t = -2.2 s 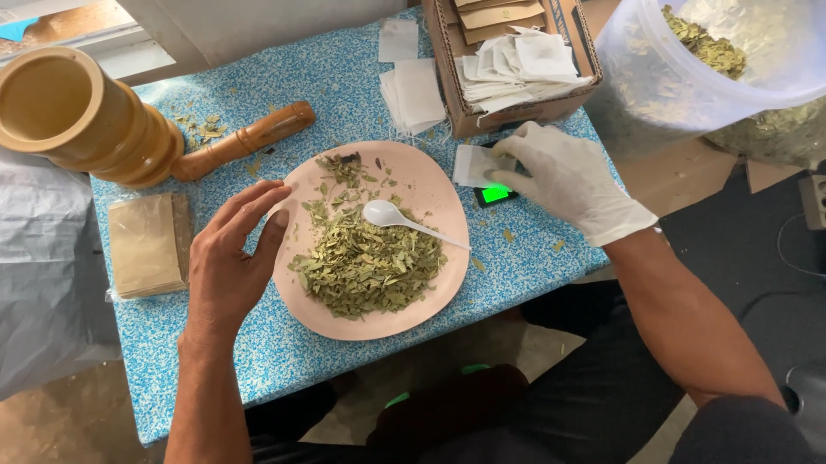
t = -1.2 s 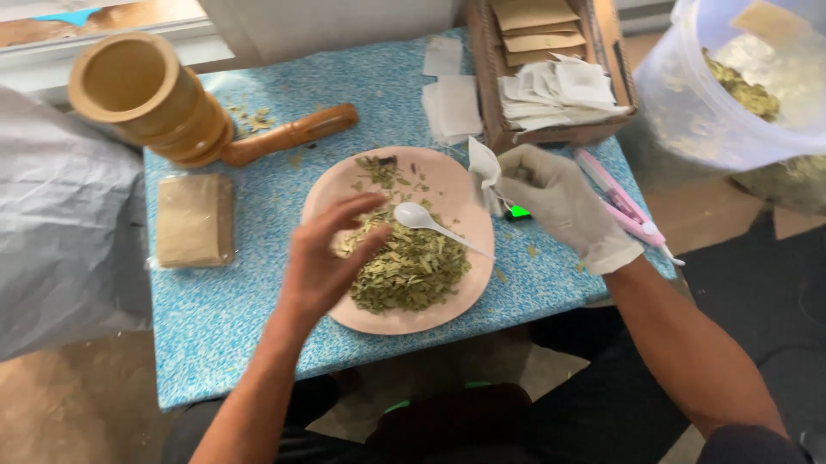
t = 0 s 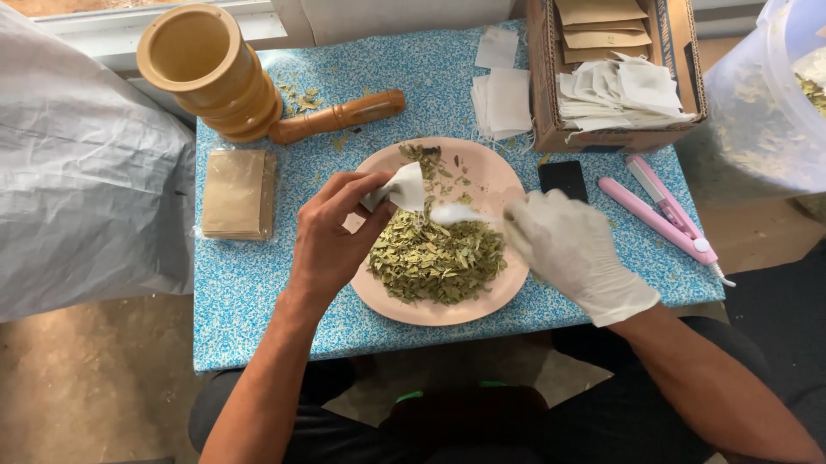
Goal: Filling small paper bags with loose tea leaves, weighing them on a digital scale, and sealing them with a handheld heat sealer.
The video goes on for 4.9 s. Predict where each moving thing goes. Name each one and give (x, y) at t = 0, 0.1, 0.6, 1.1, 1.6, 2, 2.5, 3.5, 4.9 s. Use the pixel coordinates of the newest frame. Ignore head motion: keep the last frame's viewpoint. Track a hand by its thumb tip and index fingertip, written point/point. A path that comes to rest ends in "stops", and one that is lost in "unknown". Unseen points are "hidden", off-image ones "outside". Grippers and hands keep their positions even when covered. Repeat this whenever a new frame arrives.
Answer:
white paper tea bag: (400, 189) (402, 192) (412, 193) (416, 199) (424, 203) (428, 208) (418, 202) (414, 218) (404, 210)
white plastic spoon: (467, 215) (472, 197) (491, 190) (485, 196) (482, 199) (474, 203) (468, 192) (453, 215) (481, 198)
left hand: (391, 202)/(390, 178) (393, 206)/(392, 175) (400, 210)/(402, 175) (404, 215)/(407, 183) (403, 215)/(408, 176) (402, 218)/(413, 188) (395, 207)/(400, 178) (394, 215)/(399, 189) (386, 211)/(392, 185)
right hand: (504, 227)/(522, 223) (525, 207)/(525, 201) (551, 194)/(536, 180) (541, 196)/(525, 184) (532, 195)/(518, 188) (522, 194)/(509, 187) (515, 187)/(499, 180) (490, 205)/(471, 197) (538, 192)/(527, 187)

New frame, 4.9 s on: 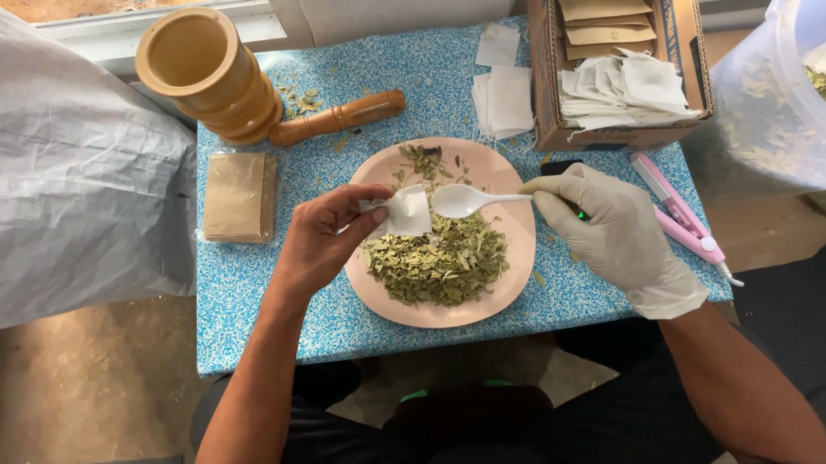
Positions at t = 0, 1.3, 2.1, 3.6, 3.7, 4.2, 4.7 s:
white plastic spoon: (480, 200) (458, 222) (466, 198) (472, 206) (469, 211) (459, 225) (452, 216)
left hand: (385, 214)/(391, 188) (396, 213)/(405, 179) (402, 224)/(405, 175) (383, 209)/(386, 189) (388, 217)/(388, 202) (403, 222)/(407, 185) (397, 214)/(398, 185)
right hand: (539, 193)/(527, 188) (495, 206)/(478, 205) (513, 185)/(496, 179) (533, 197)/(517, 189) (529, 202)/(513, 195) (507, 209)/(491, 204) (498, 199)/(479, 195)

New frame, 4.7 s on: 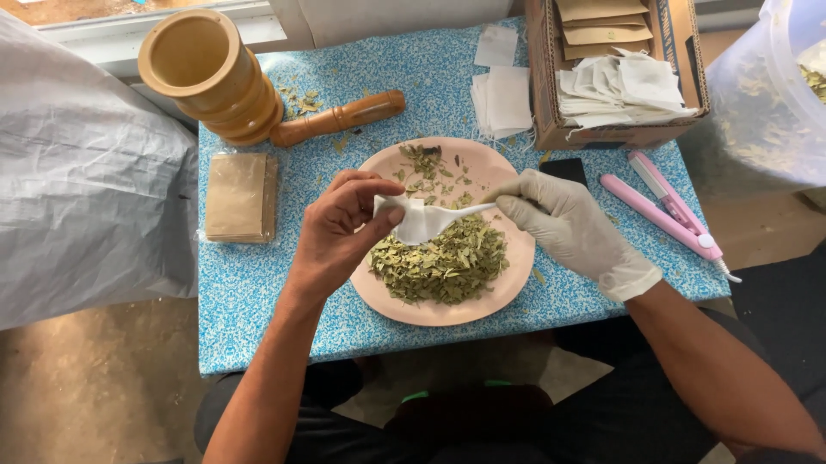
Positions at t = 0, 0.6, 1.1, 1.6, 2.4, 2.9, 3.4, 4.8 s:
white paper tea bag: (409, 219) (388, 202) (372, 179) (420, 196) (429, 195) (434, 198) (528, 161) (576, 173)
white plastic spoon: (453, 214) (482, 192) (461, 211) hidden hidden hidden (479, 219) (479, 219)
left hand: (399, 213)/(400, 183) (371, 209)/(370, 185) (365, 197)/(354, 188) (418, 212)/(419, 190) (429, 207)/(424, 206) (439, 216)/(433, 206) (400, 199)/(384, 156) (366, 192)/(370, 176)
right hand: (498, 197)/(480, 193) (530, 185)/(519, 175) (508, 219)/(493, 206) (446, 232)/(449, 189) (459, 214)/(476, 178) (452, 208)/(456, 192) (544, 177)/(552, 161) (611, 84)/(583, 81)

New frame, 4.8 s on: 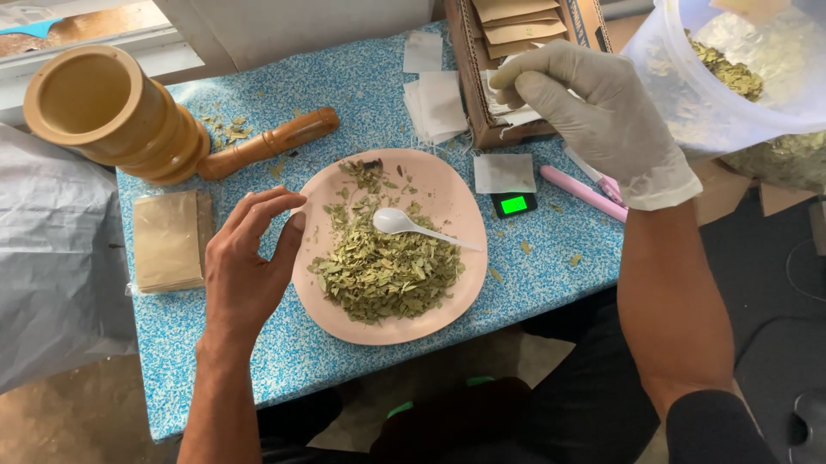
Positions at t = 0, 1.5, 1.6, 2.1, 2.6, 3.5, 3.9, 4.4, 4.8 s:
white paper tea bag: (505, 173) (493, 165) (485, 167) (403, 211) (383, 209) (385, 219) (354, 211) stops
pink handheld heat sealer: (591, 189) (591, 189) (591, 189) (591, 189) (591, 189) (591, 189) (591, 189) (587, 190) (474, 249)
left hand: (302, 219)/(304, 201) (310, 221)/(314, 204) (324, 225)/(332, 204) (387, 244)/(383, 216) (377, 240)/(370, 218) (378, 244)/(379, 221) (349, 231)/(349, 222) (335, 226)/(341, 216) (338, 233)/(337, 224)
right hand: (522, 83)/(496, 83) (501, 168)/(504, 162) (486, 168)/(488, 162) (401, 203)/(394, 192) (394, 199)/(396, 189) (392, 195)/(390, 207) (574, 161)/(592, 144) (586, 206)/(605, 180) (533, 236)/(512, 213)

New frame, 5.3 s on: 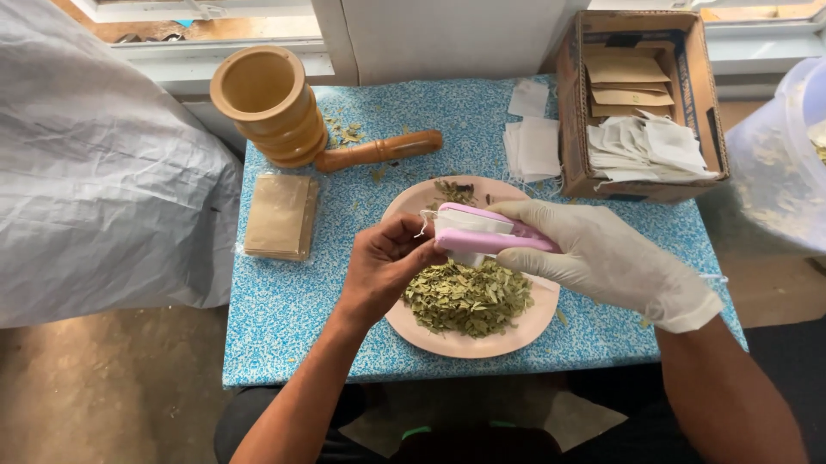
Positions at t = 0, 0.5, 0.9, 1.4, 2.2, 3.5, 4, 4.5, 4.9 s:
pink handheld heat sealer: (494, 233) (507, 221) (515, 224) (510, 240) (513, 222) (499, 235) (504, 239) stops
left hand: (442, 251)/(440, 237) (449, 253)/(453, 238) (438, 237)/(452, 234) (401, 211)/(443, 225) (457, 251)/(459, 224) (453, 242)/(449, 230) (458, 251)/(451, 235) (447, 241)/(452, 228) (452, 247)/(454, 232)
right hand: (504, 258)/(484, 212) (504, 250)/(484, 215) (510, 254)/(489, 216) (501, 264)/(478, 239) (500, 228)/(481, 228) (480, 256)/(471, 217) stops

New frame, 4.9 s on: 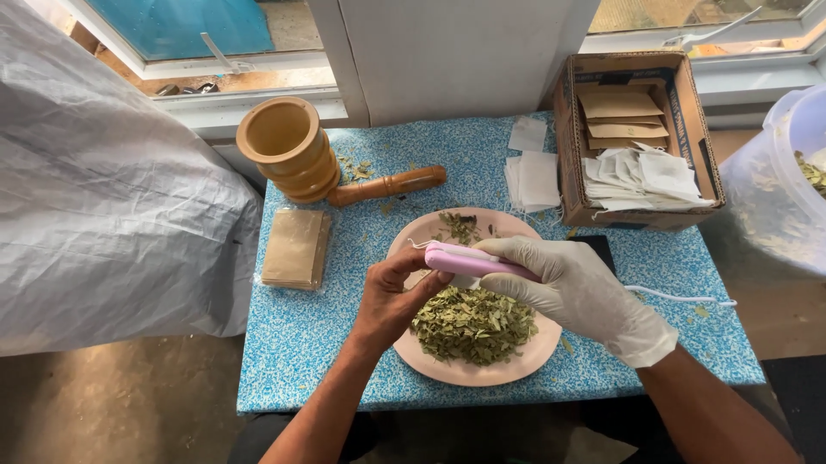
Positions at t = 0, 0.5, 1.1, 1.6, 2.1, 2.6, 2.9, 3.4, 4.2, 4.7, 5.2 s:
white paper tea bag: (462, 280) (463, 281) (461, 274) (462, 271) (462, 274) (463, 270) (462, 272) (462, 273) (459, 254) (440, 245) (441, 247)
pink handheld heat sealer: (483, 263) (481, 263) (486, 259) (487, 256) (485, 257) (486, 256) (485, 254) (484, 256) (552, 261) (684, 272) (661, 280)
left hand: (451, 275)/(452, 261) (453, 277)/(447, 260) (448, 266)/(450, 252) (458, 267)/(460, 252) (453, 267)/(450, 253) (452, 266)/(452, 253) (450, 266)/(452, 256) (453, 267)/(453, 259) (450, 262)/(453, 254) (426, 258)/(432, 242) (427, 257)/(431, 254)
right hand: (480, 285)/(472, 247) (479, 286)/(472, 247) (485, 280)/(476, 244) (489, 279)/(481, 239) (481, 276)/(474, 237) (484, 277)/(480, 239) (484, 276)/(480, 240) (485, 276)/(478, 241) (548, 272)/(539, 228) (679, 291)/(686, 264) (652, 299)/(683, 295)

